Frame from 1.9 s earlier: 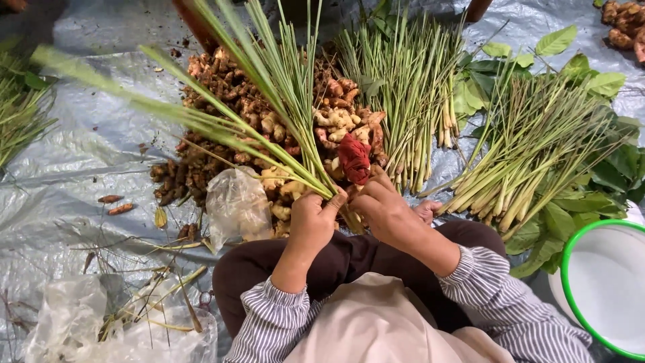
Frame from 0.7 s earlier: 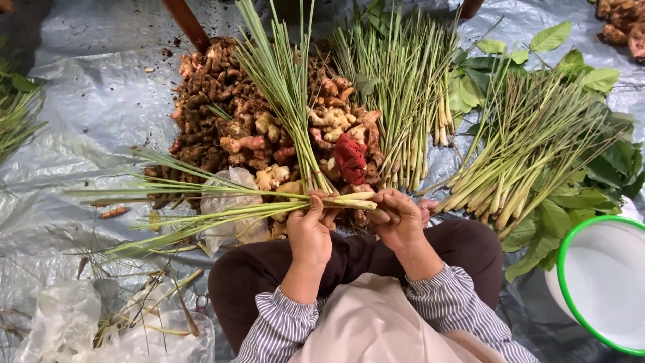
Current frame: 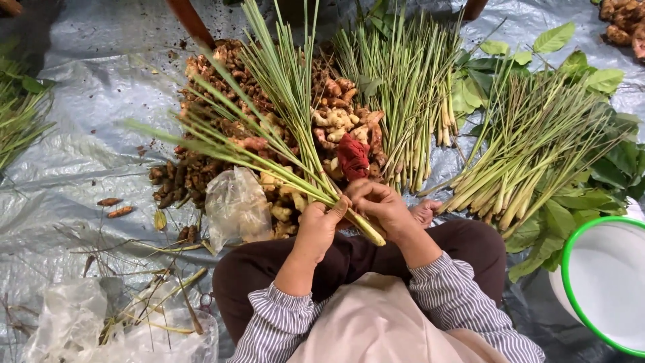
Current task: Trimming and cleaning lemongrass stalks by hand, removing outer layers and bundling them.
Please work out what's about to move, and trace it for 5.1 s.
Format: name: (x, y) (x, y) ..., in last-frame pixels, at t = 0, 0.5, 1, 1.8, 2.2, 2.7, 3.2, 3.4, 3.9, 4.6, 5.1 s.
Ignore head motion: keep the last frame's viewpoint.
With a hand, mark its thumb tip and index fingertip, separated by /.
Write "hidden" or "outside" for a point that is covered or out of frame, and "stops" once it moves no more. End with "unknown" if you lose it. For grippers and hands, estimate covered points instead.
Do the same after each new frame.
lemongrass bundle: (282, 171) (279, 130) (307, 118) (292, 122) (278, 125) (308, 117) (292, 113) (296, 123) stops
left hand: (349, 198)/(354, 206) (355, 209)/(349, 190) (350, 204)/(353, 179) (344, 192)/(342, 183) (345, 204)/(335, 185) (306, 171)/(306, 171) (319, 190)/(316, 179) (314, 187)/(311, 179) (310, 183)/(311, 179) (334, 210)/(343, 192) (347, 204)/(341, 201)
right hand: (355, 200)/(353, 198) (337, 228)/(340, 224) (338, 227)/(348, 229) (330, 228)/(334, 222) (328, 230)/(327, 217) (334, 209)/(335, 208) (326, 191)/(325, 177) (350, 195)/(350, 199) (348, 225)/(350, 229) (349, 216)/(343, 211) (348, 199)/(347, 187)

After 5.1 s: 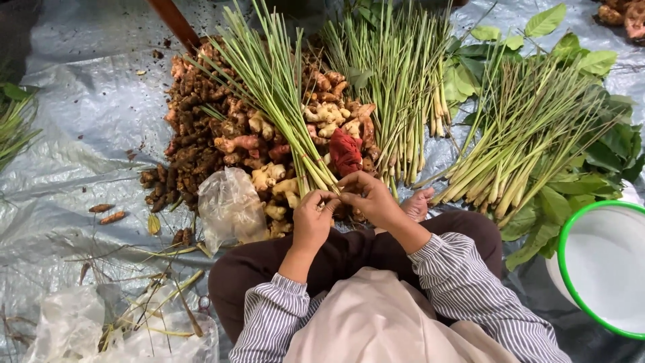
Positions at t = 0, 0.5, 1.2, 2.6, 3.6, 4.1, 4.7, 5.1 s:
lemongrass bundle: hidden hidden hidden (524, 91) (382, 101) (380, 107) (326, 117) (323, 117)
left hand: (340, 200)/(335, 198) (331, 189)/(329, 193) (337, 196)/(338, 194) (366, 181)/(371, 185) (387, 203)/(389, 192) (381, 194)/(385, 197) (351, 181)/(357, 179) (341, 173)/(349, 179)
right hand: (342, 195)/(340, 184) (349, 190)/(358, 200) (448, 159)/(470, 146) (478, 127)/(481, 121) (387, 151)/(403, 129) (383, 155)/(379, 154) (420, 136)/(419, 136) (458, 142)/(461, 146)

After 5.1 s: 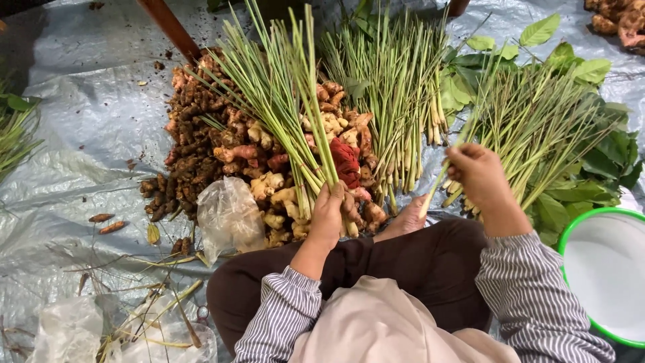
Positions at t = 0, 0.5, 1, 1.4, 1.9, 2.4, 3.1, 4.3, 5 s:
lemongrass bundle: (317, 126) (355, 108) (241, 126) (218, 166) (236, 222) (246, 219) (236, 234) (251, 265) (243, 223)
left hand: (336, 182)/(344, 188) (362, 198)/(368, 198) (342, 190)/(348, 190) (337, 197)/(339, 197) (319, 201)/(324, 195) (314, 197)/(318, 193) (324, 201)/(325, 199) (331, 200)/(326, 198) (309, 216)/(313, 213)
right hand: (451, 150)/(454, 153) (350, 176)/(358, 172) (345, 194)/(337, 197) (355, 184)/(344, 202) (372, 171)/(360, 165) (385, 167)/(376, 166) (375, 183)/(366, 169) (324, 247)/(332, 258) (379, 200)/(371, 201)

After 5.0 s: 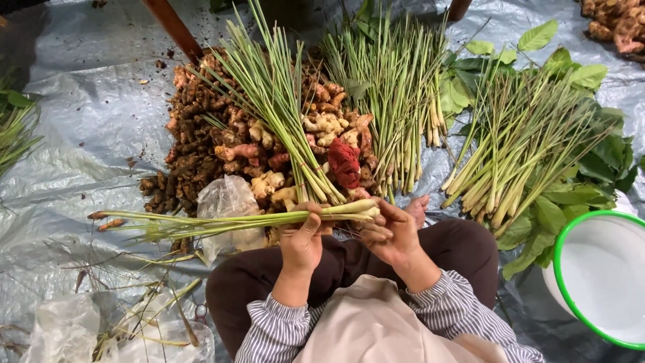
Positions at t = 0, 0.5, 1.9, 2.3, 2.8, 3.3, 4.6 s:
lemongrass bundle: (247, 221) (221, 240) (217, 230) (240, 276) (249, 240) (233, 229) (236, 211)
left hand: (312, 215)/(316, 212) (345, 214)/(341, 209) (336, 215)/(333, 212) (346, 209)/(346, 205) (314, 208)/(316, 205) (317, 221)/(319, 218) (312, 205)/(315, 206)
right hand: (382, 200)/(375, 201) (372, 219)/(360, 207) (422, 208)/(397, 166) (382, 240)/(366, 205) (381, 213)/(365, 202) (430, 200)/(406, 188) (453, 213)/(424, 178)

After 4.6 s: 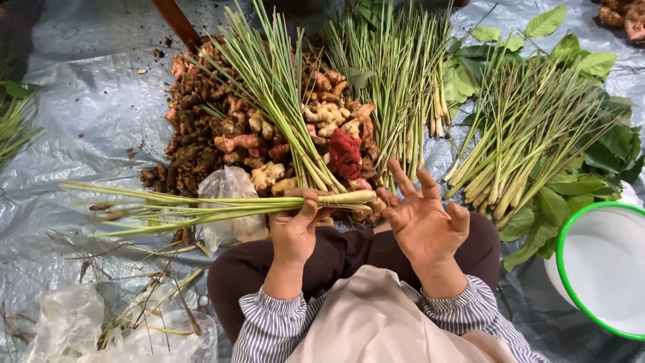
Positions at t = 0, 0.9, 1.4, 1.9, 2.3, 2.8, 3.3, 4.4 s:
lemongrass bundle: (232, 206) (231, 212) (222, 223) (212, 225) (222, 180) (248, 150) (283, 130) (291, 136)
left hand: (310, 199)/(313, 200) (306, 200)/(311, 201) (323, 213)/(324, 215) (332, 222)/(331, 222) (351, 217)/(352, 219) (358, 224)/(346, 191) (339, 200)/(321, 174) (338, 198)/(344, 193)
right hand: (453, 207)/(423, 172) (455, 220)/(421, 178) (469, 205)/(432, 169) (451, 208)/(415, 187) (423, 224)/(395, 208) (352, 238)/(345, 219) (346, 240)/(346, 232) (343, 236)/(345, 234)

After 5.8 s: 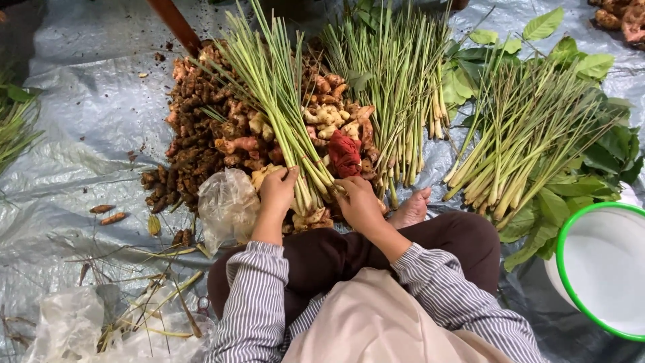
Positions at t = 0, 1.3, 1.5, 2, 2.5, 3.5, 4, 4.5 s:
lemongrass bundle: (282, 121) (294, 109) stops
small lemongrass bunch: hidden hidden hidden (510, 123) (399, 97) (328, 112) (343, 113) (336, 111)
single lemongrass stalk: (477, 115) (477, 115) (477, 115) (477, 115) (477, 115) (443, 121) (453, 126) (411, 134)
left hand: (296, 168)/(294, 169) (290, 177)/(291, 170) (293, 180)/(295, 173) (320, 191)/(324, 187) (389, 200)/(397, 194) (338, 201)/(346, 206) (344, 201)/(352, 206) (353, 192)/(361, 195)
right hand: (338, 195)/(335, 183) (472, 177)/(482, 180) (458, 175)/(470, 180) (465, 160)/(468, 168) (376, 185)/(383, 183) (430, 168)/(439, 160) (438, 178)/(443, 178) (381, 192)/(384, 179)

